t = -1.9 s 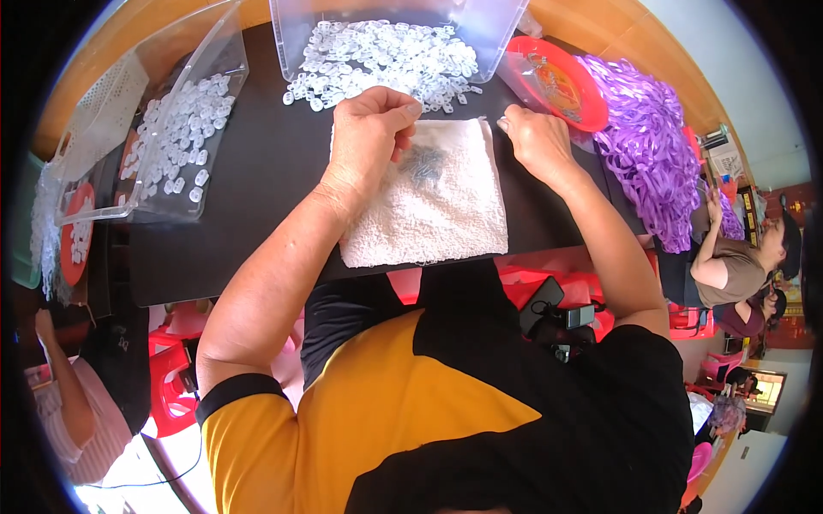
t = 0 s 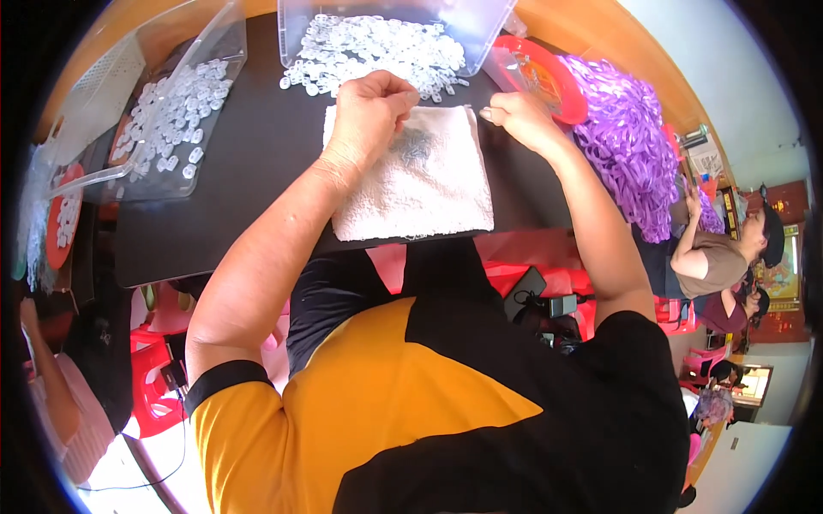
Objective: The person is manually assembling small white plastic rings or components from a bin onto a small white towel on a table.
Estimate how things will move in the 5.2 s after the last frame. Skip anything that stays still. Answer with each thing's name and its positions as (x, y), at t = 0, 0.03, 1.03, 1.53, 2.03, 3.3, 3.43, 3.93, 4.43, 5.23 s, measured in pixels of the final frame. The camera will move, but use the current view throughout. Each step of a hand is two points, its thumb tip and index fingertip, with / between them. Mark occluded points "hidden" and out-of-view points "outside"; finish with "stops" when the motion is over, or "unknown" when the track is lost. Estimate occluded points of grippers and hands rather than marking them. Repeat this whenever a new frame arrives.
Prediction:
small white plastic clip: (486, 113) (486, 111) (425, 100) (421, 153) (409, 170) (416, 99) (416, 98) (416, 96) (423, 99) (412, 100)
left hand: (416, 99)/(416, 98) (418, 99)/(418, 98) (427, 116)/(420, 99) (423, 113)/(417, 109) (404, 89)/(398, 88) (412, 86)/(417, 96) (409, 84)/(412, 92) (409, 83)/(411, 89) (433, 115)/(423, 92) (431, 109)/(427, 98)
right hand: (484, 113)/(493, 119) (482, 112)/(491, 120) (433, 88)/(440, 106) (428, 102)/(434, 112) (425, 165)/(422, 154) (430, 105)/(439, 96) (427, 107)/(434, 102) (431, 87)/(424, 99) (438, 88)/(433, 104) (427, 92)/(429, 105)

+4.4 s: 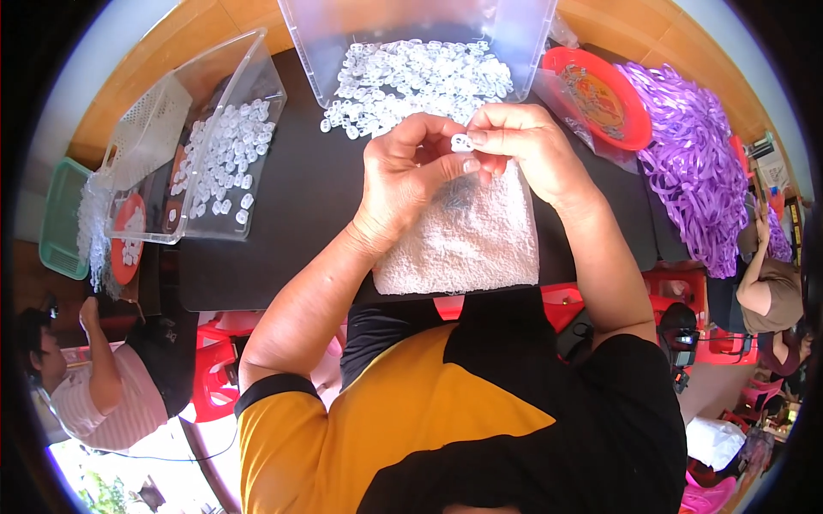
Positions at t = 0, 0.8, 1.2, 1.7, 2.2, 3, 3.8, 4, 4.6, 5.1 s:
small white plastic clip: hidden hidden hidden (456, 139) (453, 136) (455, 143) (460, 122) (459, 124) (461, 125) (466, 131)
left hand: (472, 162)/(460, 136) (470, 157)/(464, 145) (449, 141)/(439, 131) (201, 106)/(186, 94) (424, 125)/(416, 112) (413, 122)/(406, 117) (454, 134)/(445, 131) (457, 137)/(445, 132) (459, 139)/(447, 132) (461, 145)/(448, 137)
right hand: (475, 132)/(473, 149) (464, 136)/(469, 149) (463, 134)/(471, 147) (459, 143)/(466, 149) (456, 137)/(463, 144) (458, 140)/(465, 145) (463, 119)/(464, 139) (463, 119)/(466, 143) (464, 120)/(467, 143) (469, 127)/(470, 146)

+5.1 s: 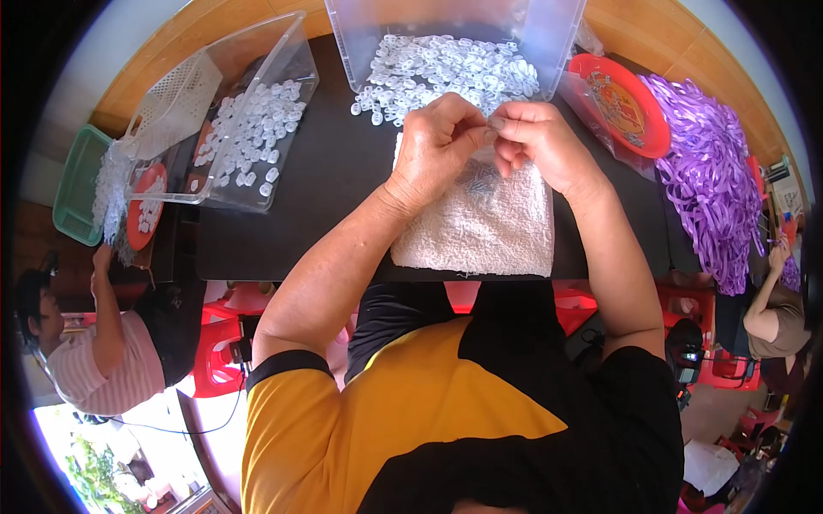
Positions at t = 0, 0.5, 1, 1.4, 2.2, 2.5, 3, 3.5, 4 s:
right hand: (495, 120)/(496, 138) (495, 115)/(491, 134) (492, 116)/(490, 136) (492, 118)/(490, 138) (491, 121)/(491, 139) (491, 122)/(491, 139) (489, 124)/(490, 141) (482, 125)/(481, 135) (479, 124)/(481, 135)

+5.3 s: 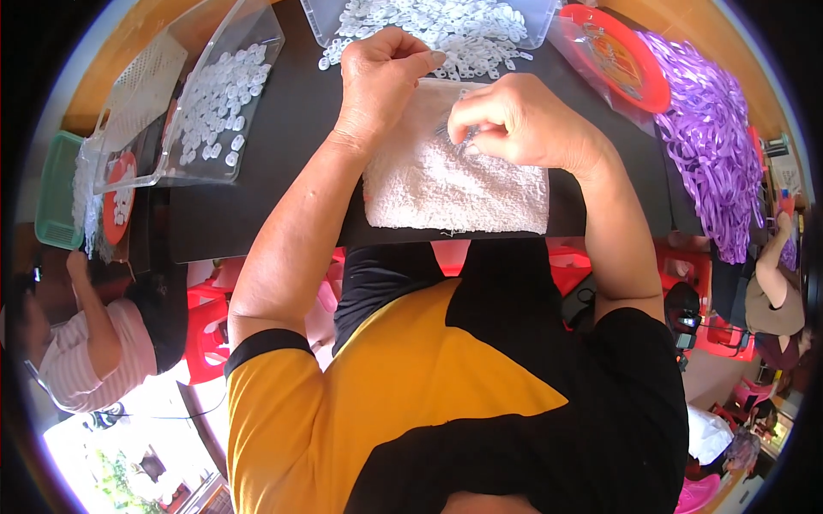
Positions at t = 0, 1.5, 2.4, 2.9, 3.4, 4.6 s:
small white plastic clip: (440, 57) (465, 65) (463, 74) (462, 64) hidden (448, 72)
left hand: (439, 58)/(428, 60) (460, 66)/(463, 77) (453, 92)/(451, 90) (457, 60)/(454, 64) (438, 72)/(443, 61) (438, 77)/(435, 64)
right hand: (482, 145)/(475, 138) (473, 73)/(471, 64) (472, 72)/(471, 75) (467, 61)/(469, 63) (443, 53)/(451, 55) (445, 61)/(450, 56)

